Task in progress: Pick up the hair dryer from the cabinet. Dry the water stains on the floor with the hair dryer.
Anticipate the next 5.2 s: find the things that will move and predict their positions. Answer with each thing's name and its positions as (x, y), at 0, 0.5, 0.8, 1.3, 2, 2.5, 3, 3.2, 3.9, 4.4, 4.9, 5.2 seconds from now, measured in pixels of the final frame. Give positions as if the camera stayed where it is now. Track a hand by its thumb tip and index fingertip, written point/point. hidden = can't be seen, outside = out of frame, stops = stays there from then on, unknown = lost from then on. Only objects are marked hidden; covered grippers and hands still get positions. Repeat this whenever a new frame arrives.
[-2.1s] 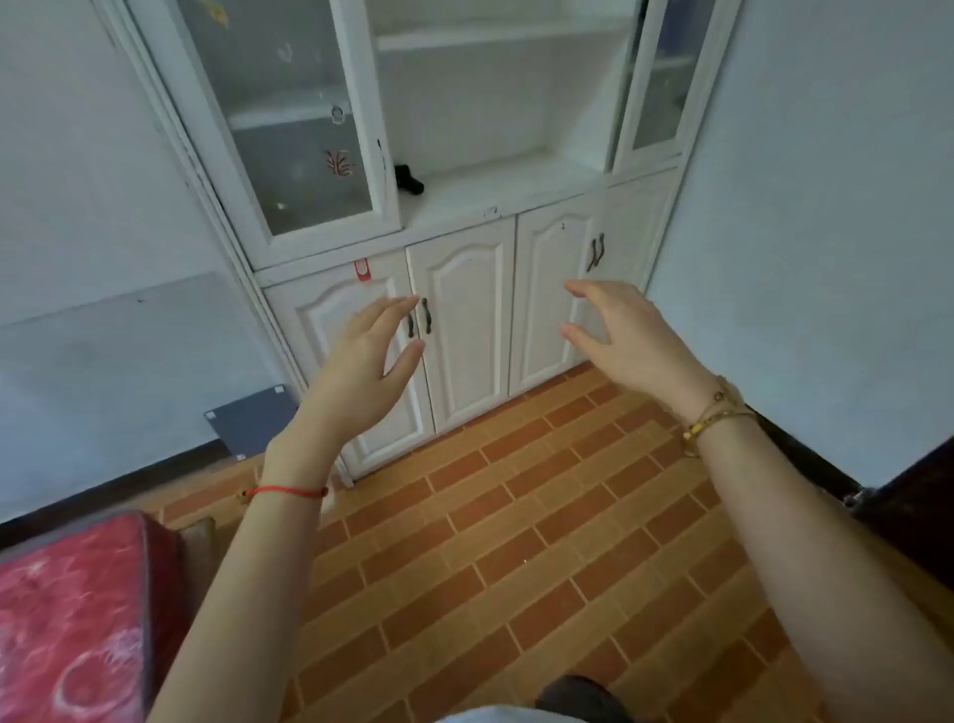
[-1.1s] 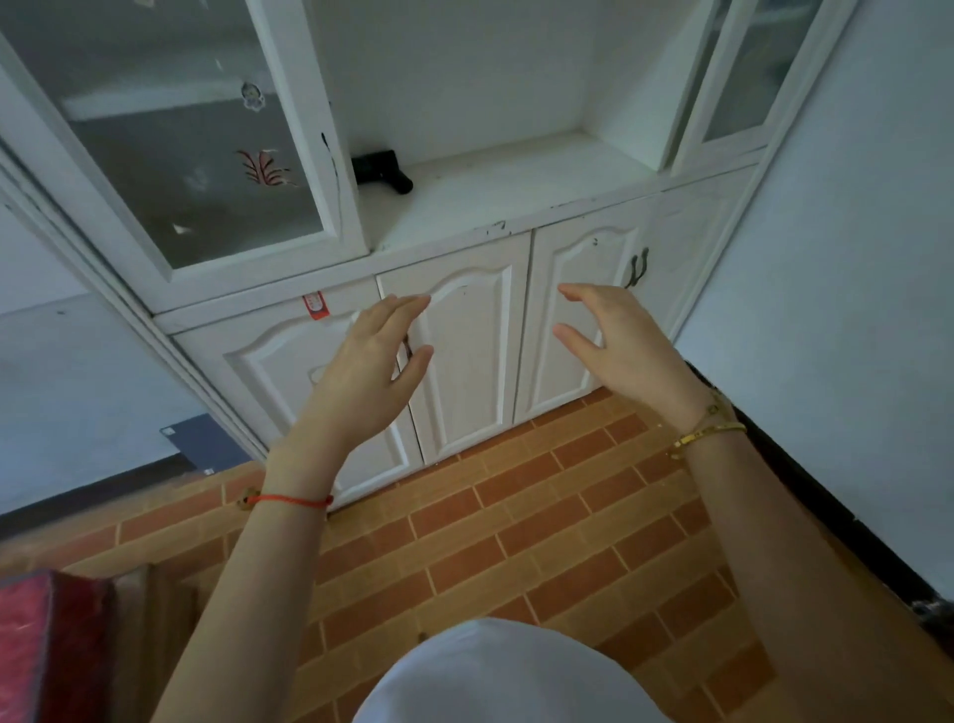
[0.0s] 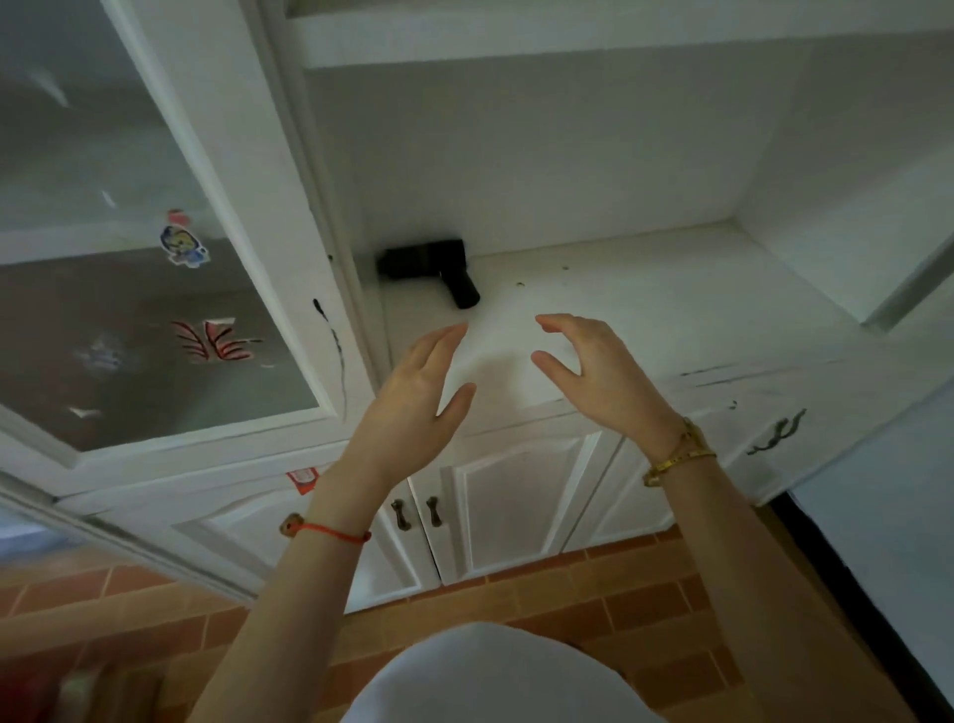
black handheld hair dryer: (437, 262) (437, 262) (437, 262) (437, 256) (454, 251) (504, 271) (571, 298) (612, 324) (919, 454) outside outside outside
left hand: (472, 381)/(461, 324) (465, 337)/(446, 291) (462, 328)/(437, 292) (447, 326)/(425, 306) (445, 284)/(415, 292) (455, 268)/(457, 276) (514, 289)/(519, 298) (553, 311)/(557, 318) (829, 411)/(819, 413) outside outside outside
right hand: (536, 353)/(541, 319) (519, 310)/(514, 284) (503, 283)/(501, 274) (450, 271)/(475, 280) (464, 264)/(481, 280) (521, 298)/(536, 307) (577, 325)/(562, 328) (611, 349)/(599, 351) (908, 493)/(891, 487) outside outside outside

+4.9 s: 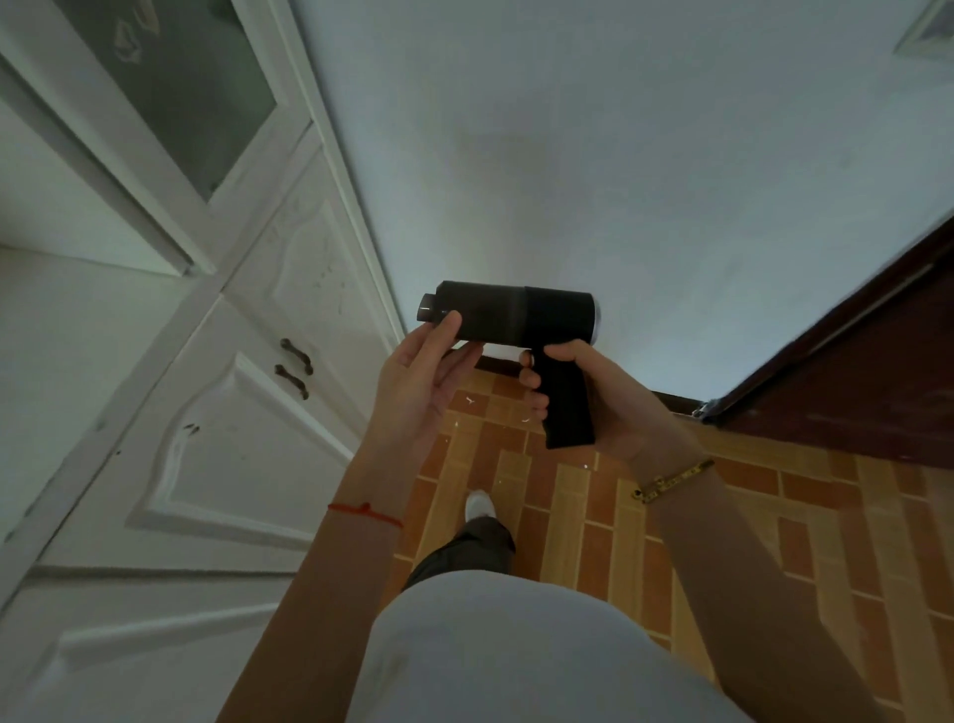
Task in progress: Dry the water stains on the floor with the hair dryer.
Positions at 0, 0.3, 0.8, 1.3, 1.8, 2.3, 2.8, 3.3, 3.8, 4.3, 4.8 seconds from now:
black handheld hair dryer: (531, 321) (512, 254) (480, 195) (473, 185) (482, 188) (483, 203) (483, 285) (491, 361) (486, 385) (482, 388) (472, 404)
left hand: (460, 323)/(465, 318) (447, 260)/(453, 254) (421, 202)/(427, 196) (422, 195)/(427, 200) (433, 197)/(437, 207) (439, 212)/(441, 225) (447, 300)/(450, 307) (449, 377)/(443, 378) (447, 414)/(444, 409) (443, 429)/(441, 423) (442, 436)/(439, 429)
right hand: (536, 355)/(523, 365) (519, 274)/(509, 291) (483, 211)/(476, 227) (477, 196)/(473, 212) (486, 197)/(485, 213) (483, 201)/(479, 231) (480, 286)/(482, 306) (486, 363)/(487, 371) (480, 388)/(487, 395) (475, 393)/(485, 397) (469, 410)/(479, 413)

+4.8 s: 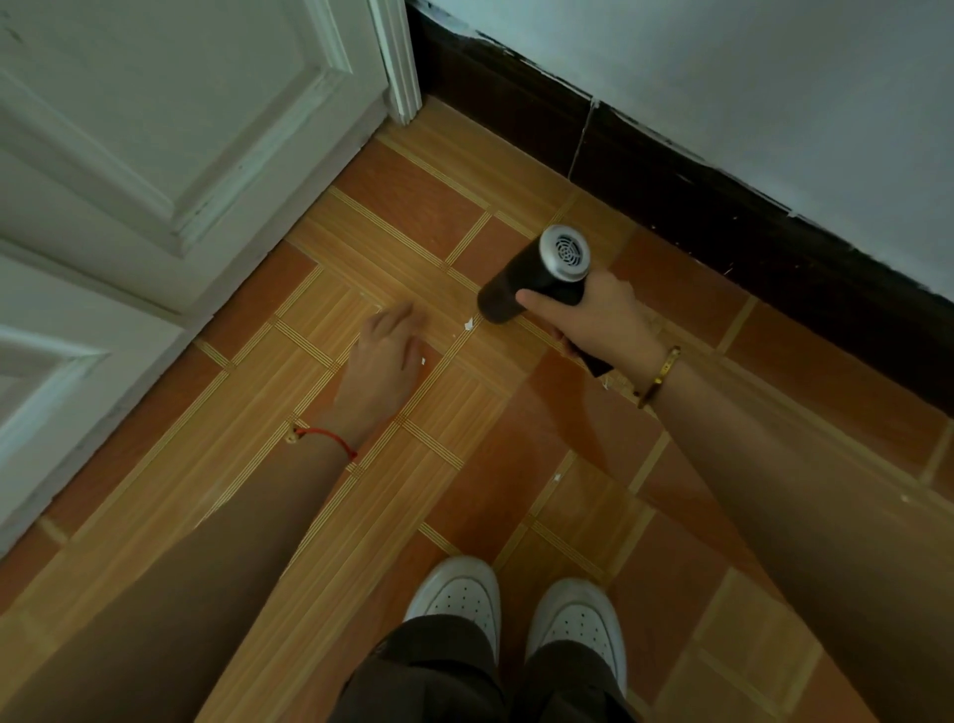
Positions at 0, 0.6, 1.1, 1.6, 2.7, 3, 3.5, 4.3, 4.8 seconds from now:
black handheld hair dryer: (541, 277) (489, 299) (460, 328) (580, 302) (663, 382) (601, 444) (655, 412) (785, 410) (764, 398)
left hand: (411, 343)/(417, 317) (393, 369)/(396, 324) (388, 369)/(392, 323) (440, 360)/(452, 314) (536, 392)/(533, 333) (535, 393)/(531, 334) (544, 393)/(537, 334) (626, 411)/(630, 357) (623, 412)/(629, 357)
right hand: (522, 296)/(550, 316) (470, 325)/(493, 303) (446, 355)/(465, 324) (552, 319)/(581, 299) (642, 403)/(660, 370) (585, 474)/(591, 426) (636, 432)/(651, 407) (754, 417)/(780, 409) (732, 409)/(759, 406)

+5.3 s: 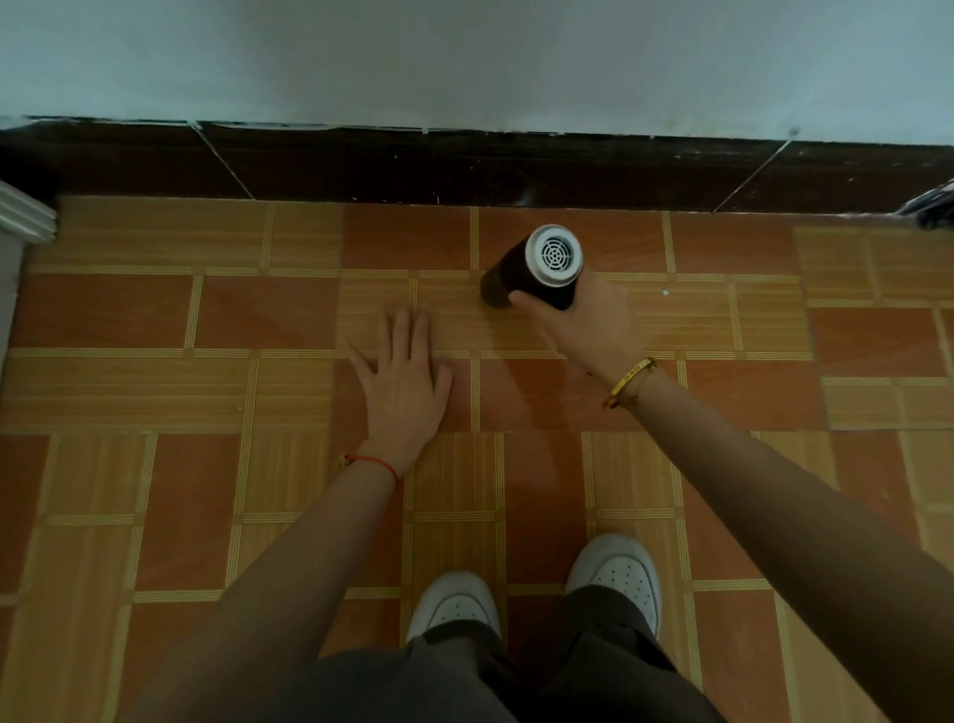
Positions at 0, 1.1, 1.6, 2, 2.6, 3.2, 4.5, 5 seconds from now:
black handheld hair dryer: (538, 270) (746, 291) (775, 281) (751, 320) (766, 403) (781, 361) (828, 221) (866, 223)
left hand: (443, 358)/(420, 311) (613, 336)/(605, 282) (611, 338)/(603, 284) (610, 360)/(607, 305) (643, 378)/(645, 322) (642, 357)/(645, 302) (709, 290)/(701, 236) (719, 305)/(695, 244)
right hand: (513, 294)/(544, 267) (712, 302)/(747, 293) (739, 290)/(771, 284) (726, 335)/(748, 340) (747, 419)/(773, 410) (757, 374)/(770, 375) (800, 219)/(842, 215) (839, 218)/(896, 213)

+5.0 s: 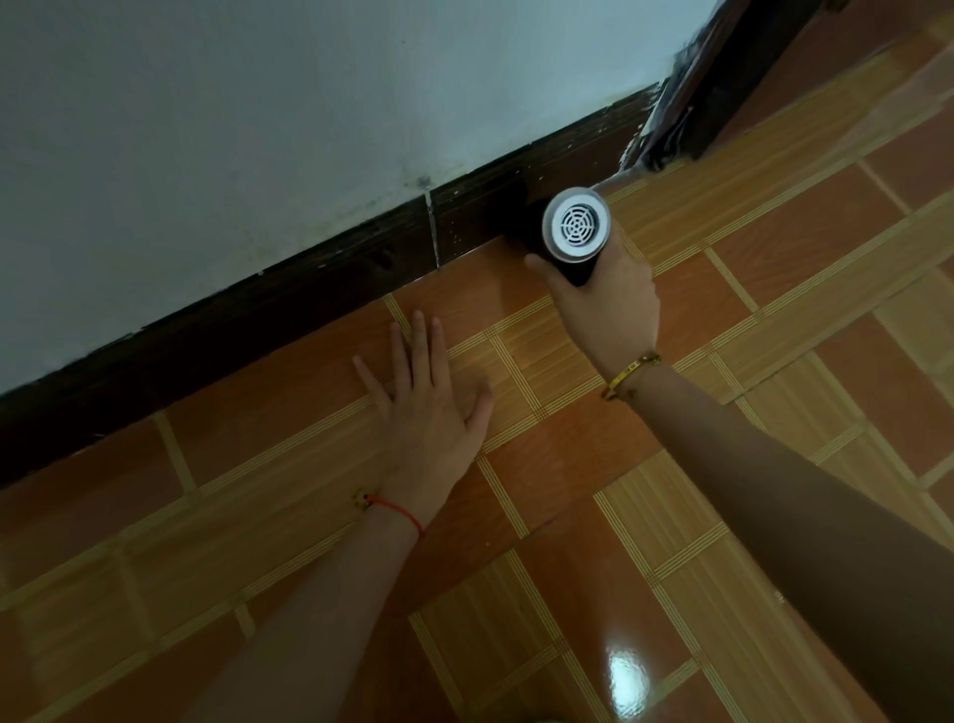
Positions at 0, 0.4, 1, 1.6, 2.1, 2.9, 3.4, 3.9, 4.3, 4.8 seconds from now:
black handheld hair dryer: (565, 234) (597, 214) (610, 207) (470, 278) (363, 326) (180, 436) (107, 486) outside outside outside
left hand: (487, 377)/(431, 320) (486, 378)/(431, 321) (480, 376)/(431, 319) (370, 433)/(336, 382) (275, 500)/(235, 444) (224, 563)/(107, 550) (227, 558)/(116, 548) (100, 681)/(5, 656) outside outside
right hand: (531, 248)/(591, 206) (555, 229)/(612, 200) (569, 222)/(630, 195) (433, 305)/(486, 250) (325, 367)/(381, 298) (159, 476)/(186, 390) (114, 507)/(86, 426) outside outside outside

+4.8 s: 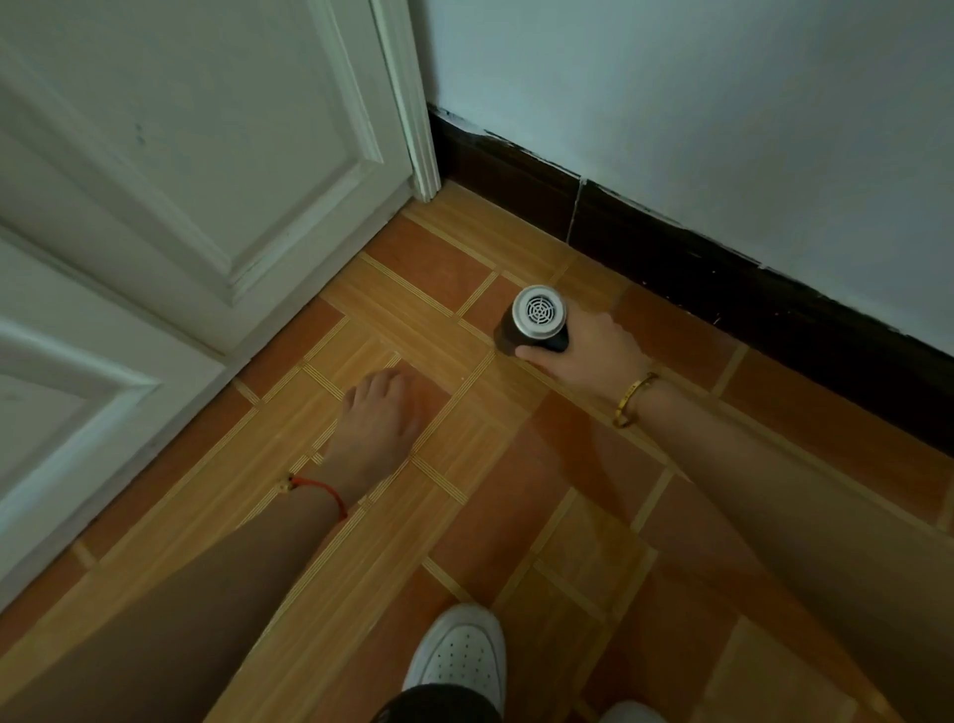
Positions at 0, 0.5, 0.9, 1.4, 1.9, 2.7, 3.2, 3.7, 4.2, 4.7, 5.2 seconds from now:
black handheld hair dryer: (532, 319) (478, 340) (480, 300) (435, 255) (402, 230) (464, 198) (363, 270) (310, 307) (262, 364) (247, 364) (198, 454)
left hand: (421, 407)/(408, 373) (421, 439)/(381, 365) (424, 443)/(378, 356) (418, 446)/(377, 360) (418, 446)/(378, 361) (418, 444)/(377, 359) (422, 446)/(376, 360) (368, 457)/(339, 400) (311, 485)/(290, 435) (266, 517)/(242, 466) (249, 539)/(224, 487)
right hand: (518, 349)/(540, 306) (468, 370)/(482, 336) (463, 333)/(483, 294) (417, 282)/(443, 246) (385, 256)/(409, 217) (450, 220)/(481, 186) (351, 299)/(363, 261) (300, 337)/(315, 301) (252, 396)/(266, 348) (229, 394)/(254, 354) (188, 487)/(202, 432)

